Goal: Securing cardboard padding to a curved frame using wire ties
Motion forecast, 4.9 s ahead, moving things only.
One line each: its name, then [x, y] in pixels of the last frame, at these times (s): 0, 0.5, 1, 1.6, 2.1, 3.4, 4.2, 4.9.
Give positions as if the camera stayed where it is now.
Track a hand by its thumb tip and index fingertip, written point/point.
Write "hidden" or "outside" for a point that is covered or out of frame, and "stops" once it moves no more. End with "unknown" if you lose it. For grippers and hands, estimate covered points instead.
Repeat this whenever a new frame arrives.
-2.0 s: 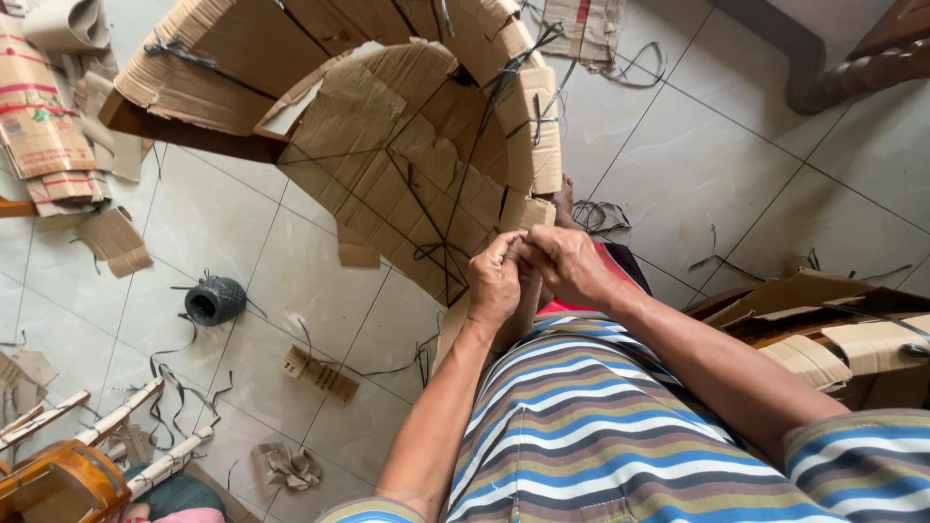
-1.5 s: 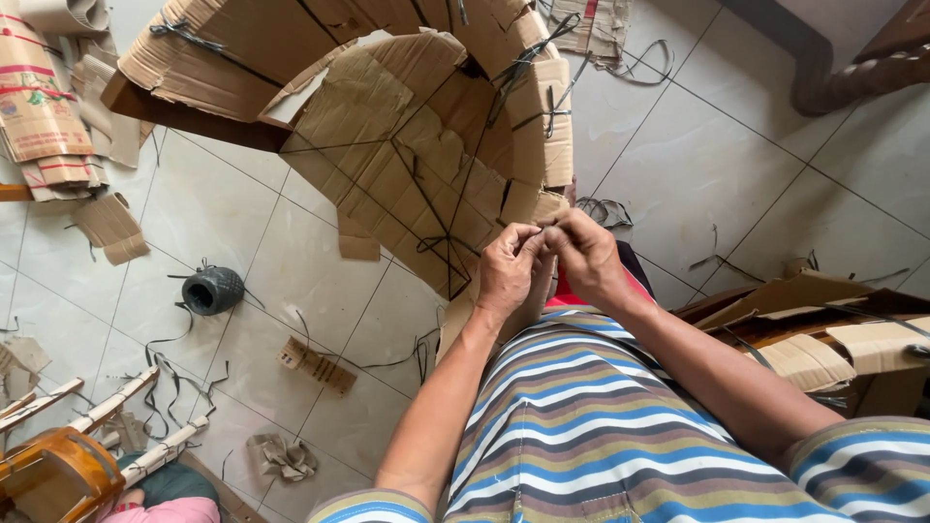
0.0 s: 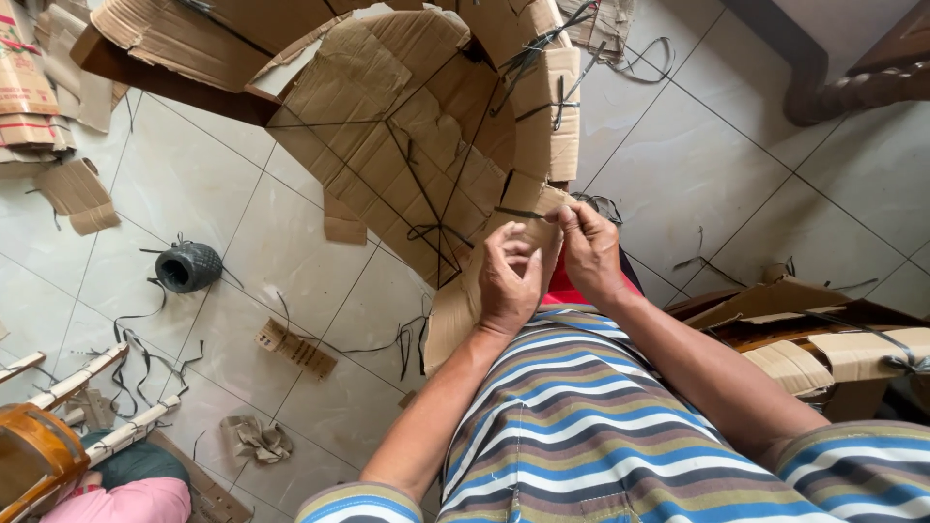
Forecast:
black plastic tie: [532, 216] [535, 242] [513, 225] [529, 237] [530, 239] [532, 205] [528, 215] [527, 251]
folded cardboard padding piece: [519, 247] [506, 246] [510, 248] [508, 256] [510, 257] [522, 273] [517, 272] [520, 265]
left hand: [537, 253]/[512, 224] [548, 248]/[524, 209] [548, 247]/[531, 237] [545, 244]/[542, 251] [545, 243]/[540, 247] [537, 212]/[530, 227] [528, 215]/[525, 228] [521, 258]/[518, 254]
right hand: [564, 206]/[547, 215] [537, 245]/[533, 259] [538, 232]/[533, 249] [543, 223]/[532, 227] [543, 248]/[538, 226] [544, 237]/[535, 222] [546, 236]/[543, 237] [536, 259]/[536, 255]

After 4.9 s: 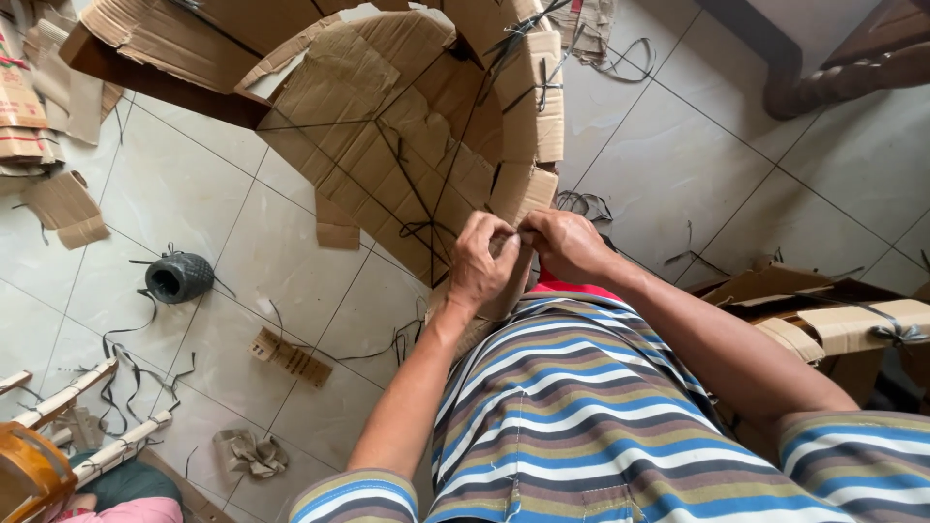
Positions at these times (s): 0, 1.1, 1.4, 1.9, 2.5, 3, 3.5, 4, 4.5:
left hand: [511, 240]/[509, 236] [508, 251]/[508, 232] [517, 236]/[515, 227] [517, 244]/[512, 248] [490, 226]/[491, 245] [492, 219]/[490, 238] [494, 220]/[493, 236] [499, 206]/[510, 223] [511, 216]/[517, 226]
right hand: [526, 240]/[526, 237] [528, 232]/[529, 231] [526, 231]/[527, 231] [530, 231]/[528, 232] [544, 233]/[553, 236] [520, 232]/[516, 239] [536, 229]/[534, 246] [536, 218]/[535, 236] [546, 232]/[551, 245]

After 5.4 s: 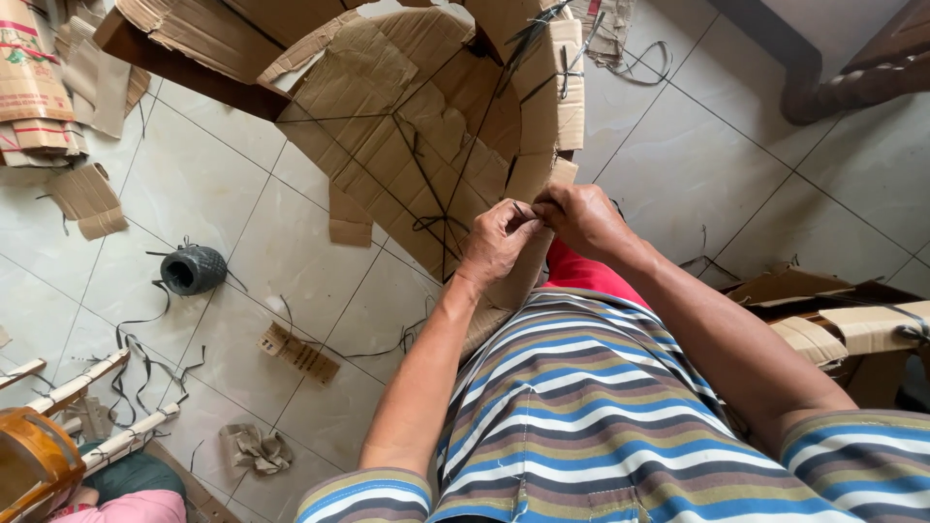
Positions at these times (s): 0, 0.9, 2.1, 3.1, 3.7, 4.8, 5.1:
folded cardboard padding piece: [526, 250] [517, 256] [526, 248] [514, 230] [513, 229] [528, 237] [519, 240]
left hand: [542, 222]/[537, 219] [532, 205]/[518, 198] [526, 220]/[508, 194] [531, 223]/[526, 219] [523, 222]/[525, 231] [518, 229]/[517, 228] [533, 295]/[501, 246]
right hand: [541, 207]/[536, 204] [530, 218]/[535, 202] [538, 215]/[534, 214] [534, 215]/[536, 214] [537, 216]/[538, 214] [551, 210]/[555, 213] [571, 225]/[572, 219]

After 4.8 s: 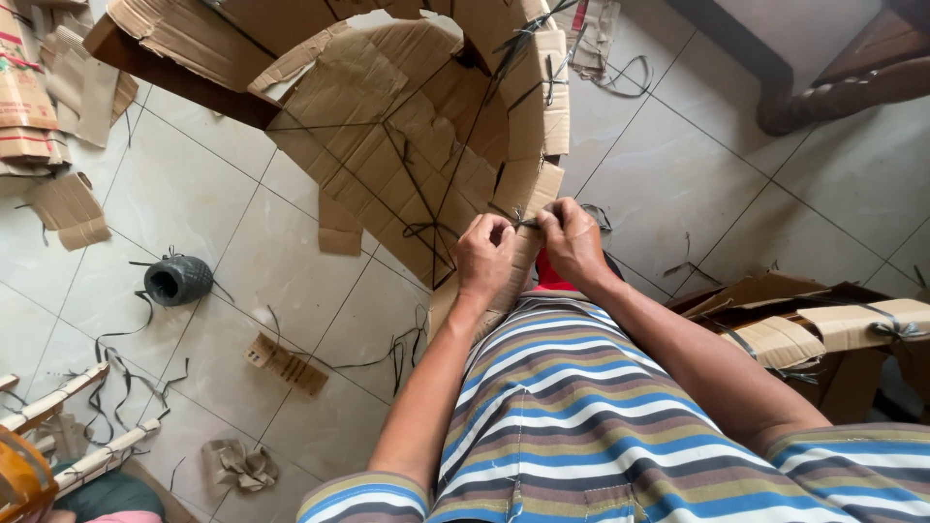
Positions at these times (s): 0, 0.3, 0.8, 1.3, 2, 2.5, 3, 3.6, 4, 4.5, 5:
folded cardboard padding piece: [519, 240] [510, 242] [499, 253] [503, 251] [503, 250] [497, 255] [496, 255] [508, 251] [514, 256] [504, 247] [488, 241]
left hand: [509, 232]/[508, 230] [524, 297]/[492, 249] [502, 348]/[466, 301] [494, 338]/[460, 300] [498, 331]/[476, 290] [501, 318]/[476, 263] [516, 308]/[485, 256] [488, 218]/[480, 229] [488, 204]/[489, 231] [476, 207]/[483, 196] [507, 192]/[500, 197]
right hand: [541, 212]/[545, 216] [561, 227]/[561, 221] [527, 250]/[536, 239] [519, 266]/[526, 263] [517, 277]/[514, 292] [504, 282]/[506, 301] [493, 282]/[513, 292] [505, 277]/[528, 306] [509, 279]/[534, 304] [521, 289]/[517, 288] [586, 135]/[577, 146]

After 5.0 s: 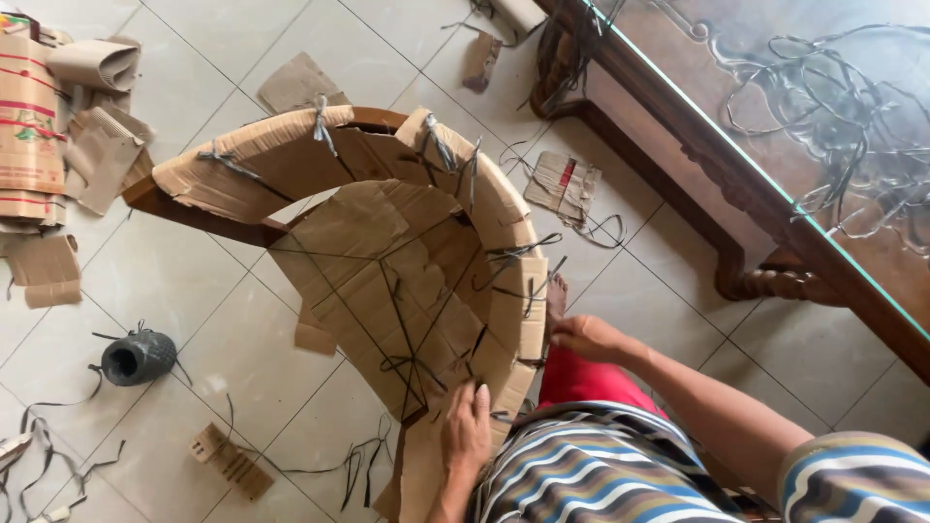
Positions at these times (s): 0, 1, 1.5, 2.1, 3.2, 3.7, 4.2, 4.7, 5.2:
black plastic tie: hidden outside [520, 118] [439, 421] [484, 464] [486, 472] [483, 489] [452, 492] [443, 490]
folded cardboard padding piece: [458, 429] [471, 419] [471, 435] [455, 471] [476, 436] [482, 438] [478, 445] [492, 435] [492, 435]
left hand: [481, 388]/[475, 378] [475, 395]/[461, 392] [469, 390]/[462, 381] [439, 462]/[449, 450] [438, 398]/[433, 391] [448, 393]/[449, 394] [463, 378]/[456, 394] [483, 375]/[484, 386] [477, 376]/[468, 382]
right hand: [556, 339]/[548, 343] [529, 21]/[524, 36] [521, 260]/[521, 274] [474, 505]/[489, 507] [518, 508]/outside [514, 492]/outside [515, 494]/[512, 511] [487, 479]/[480, 485] [481, 431]/[490, 408]

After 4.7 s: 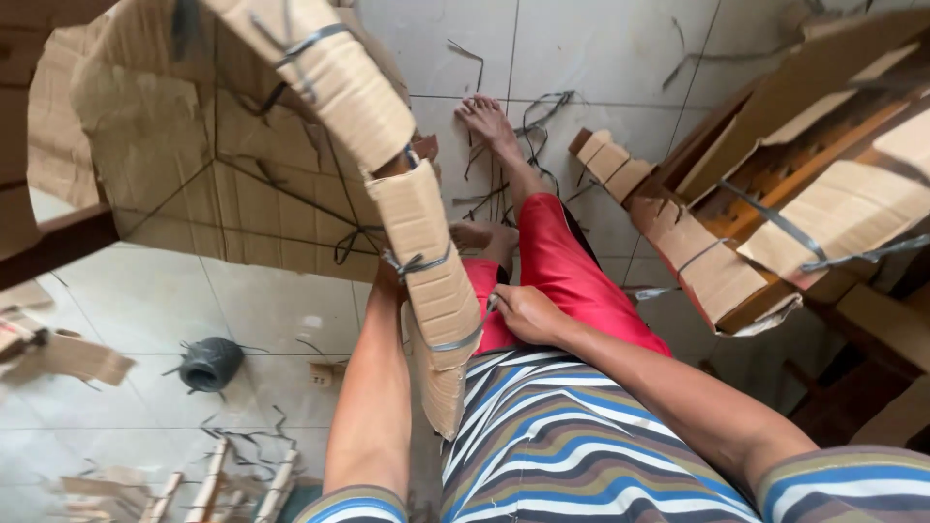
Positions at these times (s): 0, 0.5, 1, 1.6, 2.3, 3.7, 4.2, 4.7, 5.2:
black plastic tie: [462, 340] [455, 340] [461, 322] [478, 345] [479, 329] [455, 330] [423, 358] [404, 358] [434, 393]
folded cardboard padding piece: [432, 291] [432, 291] [432, 291] [419, 311] [399, 326] [406, 302] [400, 335] [405, 328] [412, 355]
left hand: [405, 201]/[430, 205] [411, 202]/[420, 209] [396, 207]/[400, 209] [460, 366]/[449, 344] [462, 354]/[472, 363] [469, 331]/[466, 333] [422, 347]/[445, 357] [399, 339]/[429, 340] [405, 377]/[407, 372]
right hand: [494, 300]/[493, 309] [453, 260]/[453, 225] [479, 241]/[480, 261] [487, 328]/[513, 338] [523, 320]/[532, 260] [444, 370]/[453, 369] [448, 380]/[434, 372] [427, 400]/[412, 395] [446, 398]/[455, 393]

